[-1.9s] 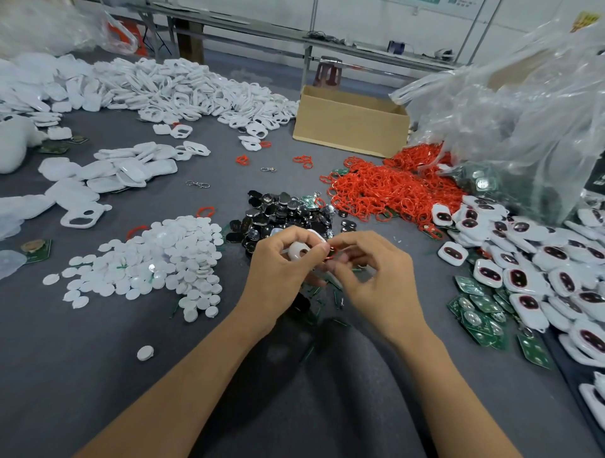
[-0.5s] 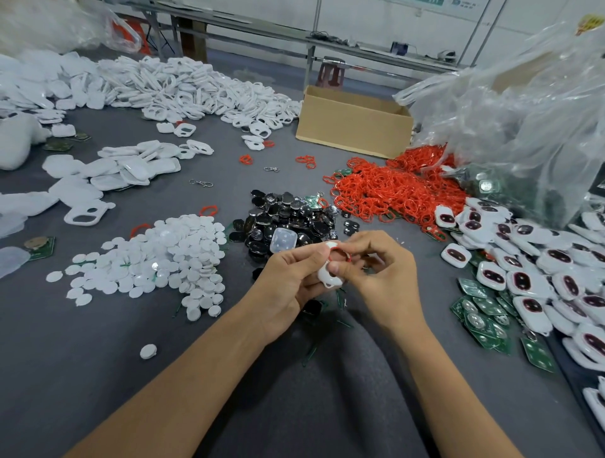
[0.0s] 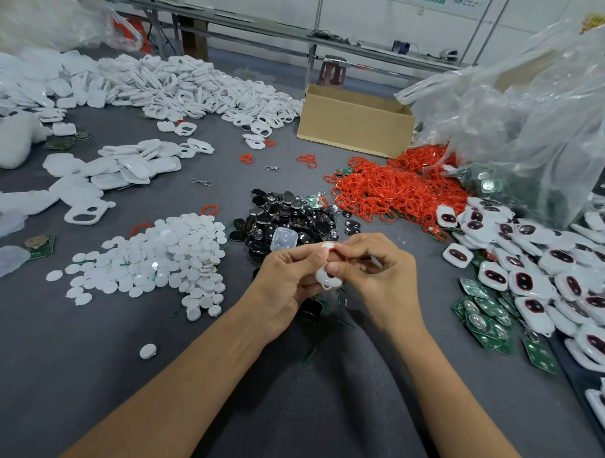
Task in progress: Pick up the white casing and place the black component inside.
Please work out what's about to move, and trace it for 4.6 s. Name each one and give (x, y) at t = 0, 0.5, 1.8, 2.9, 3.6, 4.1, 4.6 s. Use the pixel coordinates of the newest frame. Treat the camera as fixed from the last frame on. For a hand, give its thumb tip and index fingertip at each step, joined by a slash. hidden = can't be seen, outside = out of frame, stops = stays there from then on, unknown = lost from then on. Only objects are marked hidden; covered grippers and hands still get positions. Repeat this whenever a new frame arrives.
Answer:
white front casing: (328, 270) (322, 269) (291, 241) (326, 260) (327, 260) (331, 244) (324, 260)
red oval ring: (336, 252) hidden (289, 233) (328, 256) (330, 254) (326, 257) (323, 259)
black button component: hidden hidden hidden (329, 255) (332, 251) (323, 254) (316, 257)
left hand: (328, 253)/(342, 250) (322, 251)/(337, 247) (277, 233)/(297, 232) (322, 247)/(329, 240) (324, 247)/(332, 242) (321, 232)/(334, 242) (321, 268)/(330, 260)
right hand: (325, 269)/(335, 253) (325, 261)/(329, 253) (354, 259)/(339, 251) (334, 255)/(331, 250) (338, 257)/(329, 244) (329, 257)/(332, 248) (323, 229)/(313, 223)

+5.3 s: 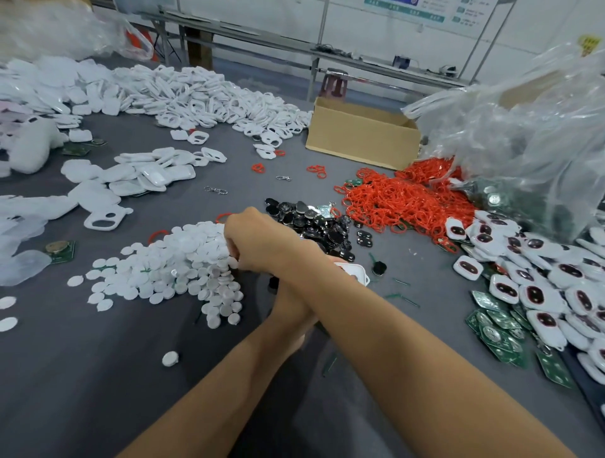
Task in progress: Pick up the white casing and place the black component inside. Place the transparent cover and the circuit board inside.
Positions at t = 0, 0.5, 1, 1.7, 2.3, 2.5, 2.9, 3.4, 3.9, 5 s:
white front casing: hidden hidden (340, 272) (340, 275) (343, 278) (341, 277) (338, 274) (346, 287) (340, 274) (340, 263)
black button component: hidden hidden (332, 267) (331, 270) (335, 273) (332, 272) (329, 271) (337, 282) (332, 276) (332, 263)
white round button: hidden (294, 246) (351, 269) (350, 272) (353, 278) (350, 277) (349, 276) (348, 275) (346, 274) hidden
transparent cover: (300, 247) (300, 247) (300, 247) (300, 247) (300, 247) (300, 247) (300, 247) (300, 250) (325, 224) (340, 261)
right hand: (247, 247)/(238, 246) (301, 242)/(295, 236) (347, 273)/(351, 238) (353, 266)/(353, 250) (351, 276)/(350, 275) (350, 276)/(349, 273) (349, 275)/(345, 268) (302, 242)/(301, 239) (345, 223)/(341, 220) (360, 261)/(357, 259)

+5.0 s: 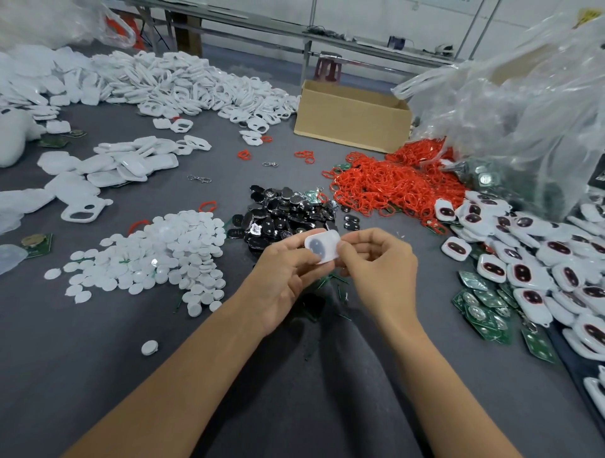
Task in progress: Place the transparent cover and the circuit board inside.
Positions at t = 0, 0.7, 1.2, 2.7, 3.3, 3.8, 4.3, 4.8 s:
white front casing: (323, 247) (322, 254) (322, 253) (321, 257) stops
green circuit board: hidden hidden hidden (405, 229) (402, 230) (352, 240) (335, 251) (324, 254)
left hand: (318, 261)/(333, 234) (321, 257)/(335, 243) (321, 258)/(331, 242) (323, 266)/(330, 246) (322, 265)/(330, 244) (318, 266)/(329, 246) (324, 273)/(335, 248) (323, 262)/(334, 249)
right hand: (343, 245)/(339, 242) (334, 244)/(334, 244) (430, 243)/(422, 229) (408, 245)/(407, 223) (410, 231)/(401, 226) (353, 252)/(363, 228) (344, 252)/(338, 239) (332, 256)/(332, 245)

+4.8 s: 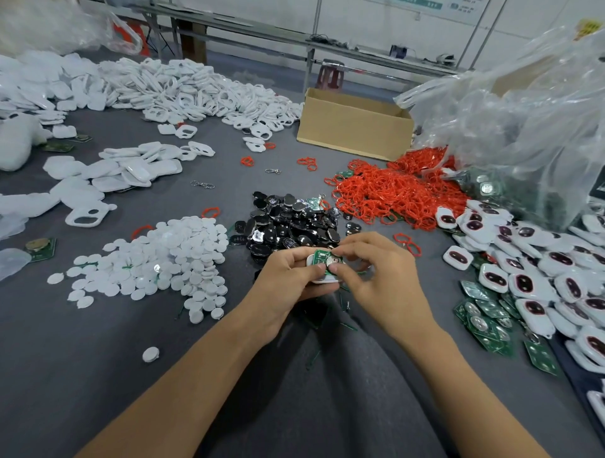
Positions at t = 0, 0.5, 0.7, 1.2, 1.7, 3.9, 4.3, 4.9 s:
white back cover: hidden hidden hidden hidden hidden hidden (51, 187) (259, 188)
transparent cover: hidden hidden hidden hidden hidden hidden (68, 224) (231, 239)
left hand: (325, 270)/(336, 257) (333, 289)/(338, 260) (334, 292)/(337, 259) (334, 292)/(338, 258) (324, 271)/(339, 258) unknown
right hand: (334, 264)/(334, 253) (339, 268)/(339, 255) (337, 271)/(334, 259) (335, 274)/(331, 258) (334, 277)/(330, 258) (14, 227)/(32, 198) (72, 233)/(61, 187) (261, 186)/(255, 185)

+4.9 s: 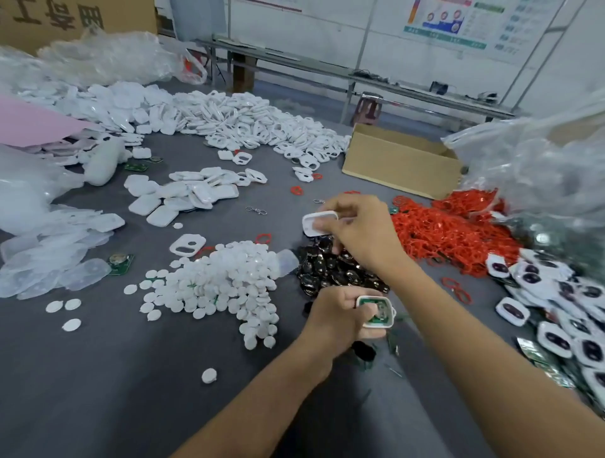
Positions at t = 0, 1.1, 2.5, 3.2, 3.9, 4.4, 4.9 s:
white back cover: (320, 223) (404, 286) (453, 326) (450, 327) (398, 307) (410, 294) (400, 301)
left hand: (369, 308)/(380, 301) (375, 307)/(389, 297) (372, 306)/(387, 300) (368, 295)/(382, 297) (368, 291)/(392, 303) (385, 314)/(391, 305) (376, 289)/(392, 304)
right hand: (320, 221)/(317, 221) (418, 293)/(415, 265) (440, 320)/(447, 297) (441, 336)/(446, 315) (397, 322)/(393, 293) (403, 306)/(408, 279) (395, 314)/(396, 287)

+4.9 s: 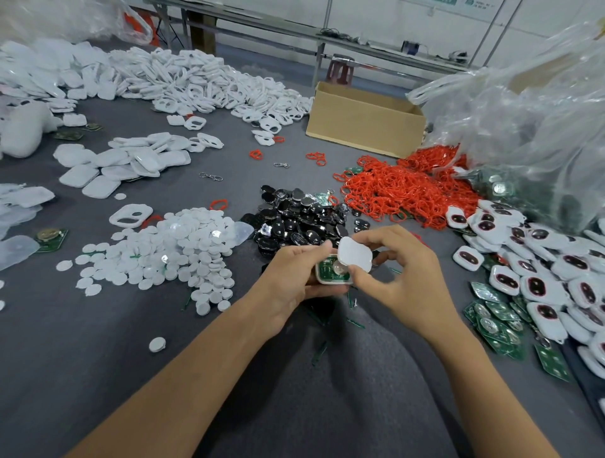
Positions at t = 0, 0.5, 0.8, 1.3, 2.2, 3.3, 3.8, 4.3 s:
white front casing: (334, 270) (336, 273) (339, 272) (338, 276) (342, 274) (354, 257) (355, 254) (341, 241)
white back cover: (354, 254) (337, 270) (340, 269) (339, 274) (342, 272) (354, 255) (356, 252) (339, 238)
left hand: (332, 245)/(348, 258) (325, 245)/(344, 260) (328, 255)/(347, 259) (329, 258)/(347, 261) (335, 259)/(348, 260) (344, 254)/(348, 283) (342, 251)/(344, 281) (350, 246)/(353, 236)
right hand: (350, 267)/(350, 241) (336, 283)/(329, 254) (338, 284)/(332, 253) (337, 286)/(329, 250) (343, 271)/(346, 272) (358, 251)/(350, 250) (358, 249)/(352, 252) (351, 245)/(349, 227)

